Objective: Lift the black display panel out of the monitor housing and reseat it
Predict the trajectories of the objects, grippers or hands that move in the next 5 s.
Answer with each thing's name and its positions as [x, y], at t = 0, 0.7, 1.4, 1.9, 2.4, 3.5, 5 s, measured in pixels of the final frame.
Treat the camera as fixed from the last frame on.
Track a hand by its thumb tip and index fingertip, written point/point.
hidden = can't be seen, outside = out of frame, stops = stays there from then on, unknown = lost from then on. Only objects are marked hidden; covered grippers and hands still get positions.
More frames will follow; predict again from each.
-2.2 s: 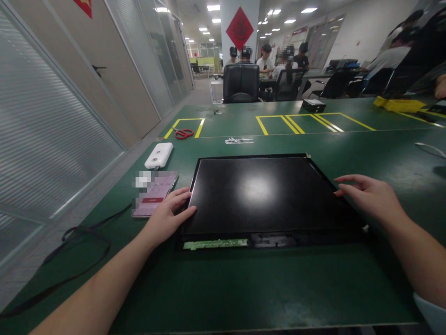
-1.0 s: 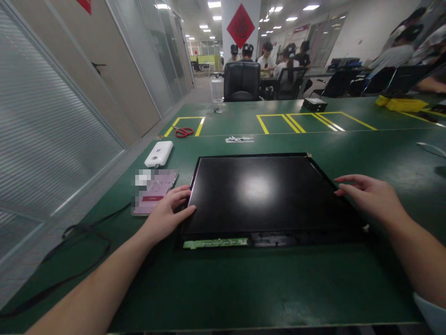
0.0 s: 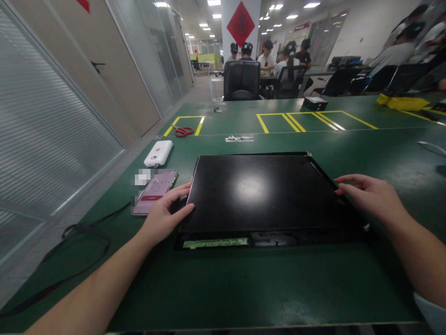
left hand: [196, 204]/[195, 192] [195, 204]/[183, 189] [196, 207]/[191, 180] [197, 208]/[196, 184] [201, 216]/[205, 199] [203, 225]/[211, 211] [191, 203]/[192, 190]
right hand: [340, 186]/[334, 183] [341, 186]/[335, 183] [340, 186]/[335, 184] [341, 186]/[335, 184] [339, 186]/[334, 184] [321, 224]/[307, 184] [325, 190]/[323, 178]

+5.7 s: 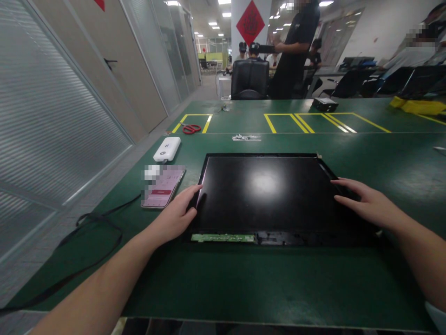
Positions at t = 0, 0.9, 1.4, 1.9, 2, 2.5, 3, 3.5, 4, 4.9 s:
left hand: [194, 207]/[204, 186] [195, 210]/[205, 189] [202, 199]/[194, 183] [201, 200]/[195, 181] [201, 200]/[194, 181] [201, 198]/[190, 179] [202, 199]/[190, 179] [207, 204]/[196, 180] [210, 208]/[201, 183] [210, 208]/[206, 187]
right hand: [334, 195]/[330, 183] [334, 195]/[329, 184] [335, 195]/[330, 184] [335, 195]/[330, 184] [335, 195]/[330, 185] [335, 195]/[329, 185] [335, 195]/[329, 185] [335, 195]/[329, 183] [332, 197]/[333, 177] [337, 227]/[324, 186]

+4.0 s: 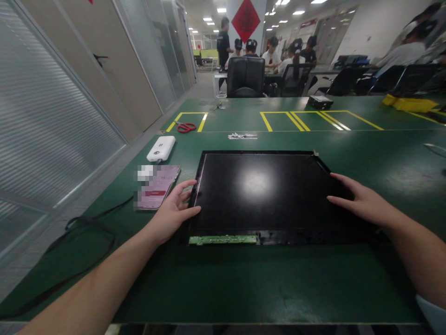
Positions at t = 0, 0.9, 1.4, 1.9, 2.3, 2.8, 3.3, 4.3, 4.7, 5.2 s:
left hand: [205, 208]/[197, 183] [206, 208]/[201, 187] [206, 207]/[202, 189] [203, 204]/[199, 187] [196, 201]/[192, 182] [198, 198]/[189, 178] [200, 200]/[193, 180] [211, 209]/[208, 191] [208, 205]/[209, 188] [201, 203]/[206, 187]
right hand: [328, 194]/[329, 175] [333, 224]/[320, 183] [332, 223]/[318, 184] [324, 198]/[321, 182] [327, 194]/[323, 182] stops

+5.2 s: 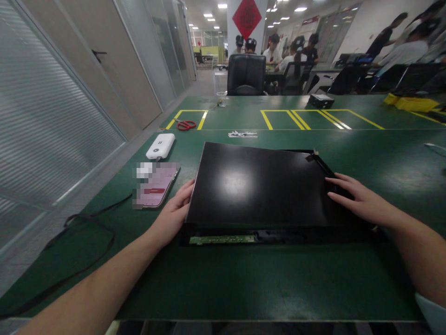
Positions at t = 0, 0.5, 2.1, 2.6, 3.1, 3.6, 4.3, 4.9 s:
black display panel: [266, 184] [265, 184] [273, 176] [294, 181] [357, 156] [399, 162] [380, 162] [378, 158]
left hand: [201, 200]/[206, 184] [187, 210]/[210, 191] [185, 201]/[200, 175] [191, 198]/[208, 184] [205, 238]/[216, 194] [206, 247]/[226, 220] [207, 245]/[225, 223] [207, 241]/[223, 221]
right hand: [328, 193]/[324, 180] [327, 193]/[323, 180] [362, 173]/[339, 168] [384, 175]/[349, 170] [431, 176]/[441, 164] outside [397, 183]/[405, 179] [386, 179]/[391, 171]

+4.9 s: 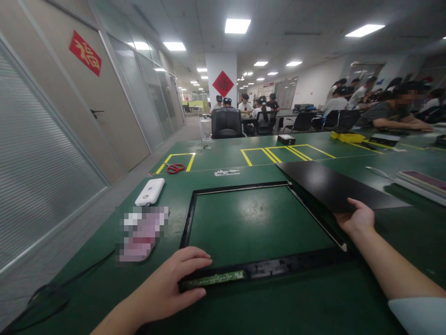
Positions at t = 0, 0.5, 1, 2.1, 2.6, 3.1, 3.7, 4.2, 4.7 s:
black display panel: [333, 184] [334, 182] [305, 180] [243, 215] [248, 221] [252, 223] stops
left hand: [199, 292]/[215, 264] [198, 295]/[214, 263] [179, 237]/[188, 220] [176, 237]/[177, 220] [186, 240]/[182, 225] [195, 243]/[192, 232] [196, 241]/[194, 231] [199, 239]/[197, 229] [200, 238]/[197, 229]
right hand: [344, 201]/[345, 194] [338, 202]/[346, 198] [343, 202]/[347, 194] [318, 208]/[320, 204] [317, 204]/[324, 207] [319, 203]/[324, 206] [317, 204]/[324, 208] [315, 206]/[323, 211] [312, 209]/[320, 213]

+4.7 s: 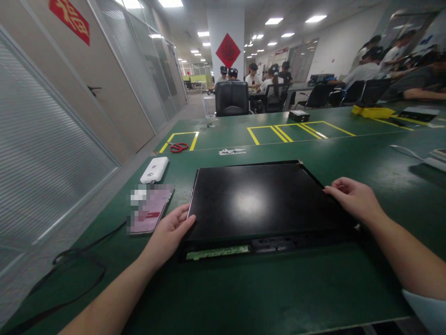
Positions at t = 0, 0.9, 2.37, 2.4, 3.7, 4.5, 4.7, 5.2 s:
left hand: [204, 214]/[201, 206] [203, 216]/[201, 207] [197, 220]/[200, 209] stops

